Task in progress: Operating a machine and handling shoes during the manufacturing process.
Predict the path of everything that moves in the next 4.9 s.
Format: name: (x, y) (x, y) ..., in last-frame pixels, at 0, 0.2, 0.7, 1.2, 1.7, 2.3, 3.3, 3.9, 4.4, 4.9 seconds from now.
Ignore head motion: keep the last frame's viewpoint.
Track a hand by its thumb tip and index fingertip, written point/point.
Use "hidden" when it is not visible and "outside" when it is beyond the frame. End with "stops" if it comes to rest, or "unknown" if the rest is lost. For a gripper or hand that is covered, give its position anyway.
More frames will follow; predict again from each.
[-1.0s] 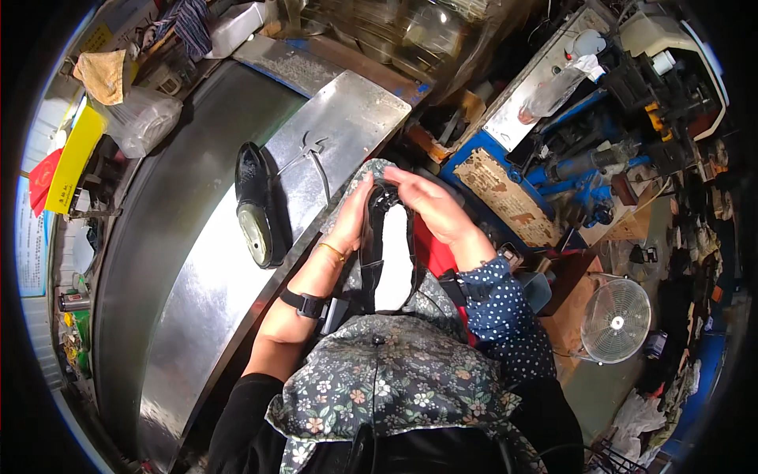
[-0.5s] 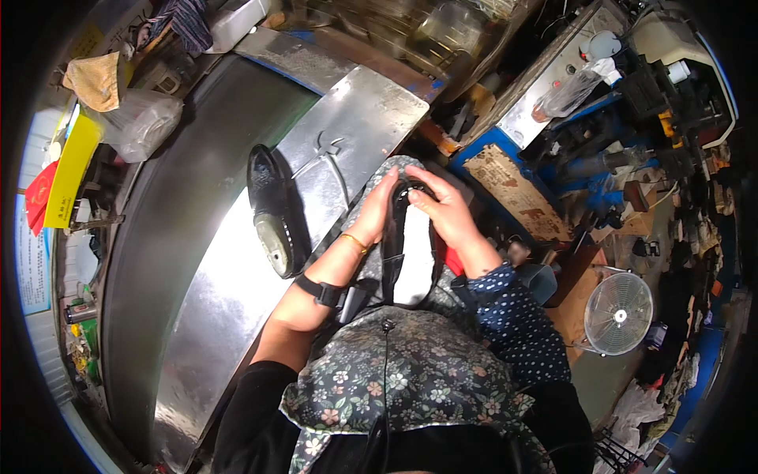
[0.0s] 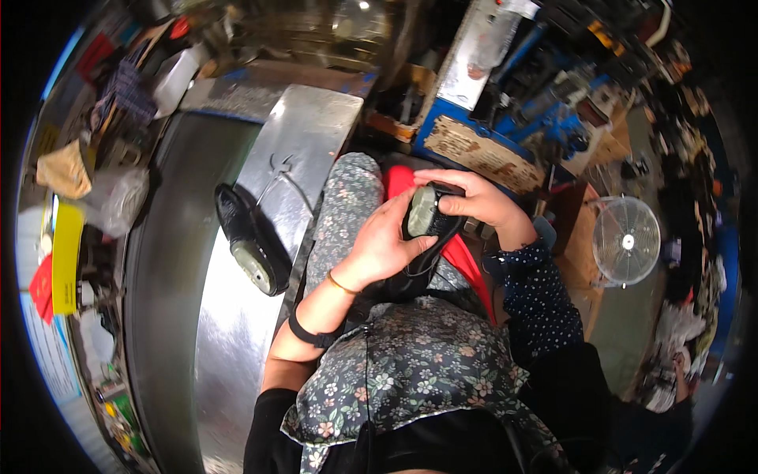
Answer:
black leather shoe on a green last: (426, 231) (476, 241) (530, 275) (552, 315) (483, 281) (391, 240) (225, 214) stops
left hand: (432, 239)/(417, 189) (452, 252)/(445, 203) (477, 254)/(479, 238) (497, 289)/(506, 267) (463, 284)/(468, 250) (298, 308)/(275, 303) (254, 290)/(245, 272) (482, 164)/(488, 146) (512, 152)/(509, 126) (255, 267)/(231, 256)
right hand: (438, 203)/(418, 178) (452, 236)/(444, 202) (486, 237)/(491, 228) (505, 282)/(508, 266) (480, 282)/(472, 262) (445, 199)/(428, 205) (394, 242)/(381, 224) (461, 290)/(473, 272) (459, 285)/(469, 270) (330, 249)/(325, 218)

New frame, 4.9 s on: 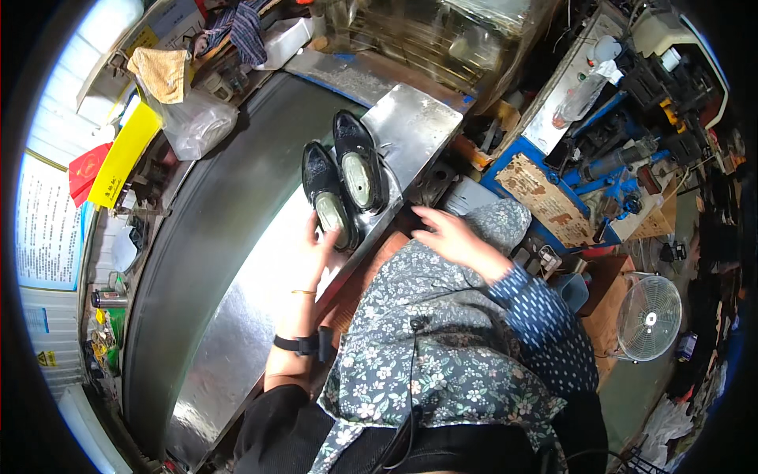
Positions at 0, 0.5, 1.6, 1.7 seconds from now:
black leather shoe on a green last: (359, 164) (398, 155) (603, 253) (598, 265)
black leather shoe on a green last: (328, 197) (354, 197) (489, 219) (496, 227)
left hand: (357, 229)/(329, 213) (389, 245)/(342, 215) (468, 248)/(467, 205) (464, 248)/(465, 210)
right hand: (434, 236)/(435, 208) (381, 207)/(405, 165) (566, 310)/(570, 274) (562, 328)/(567, 296)

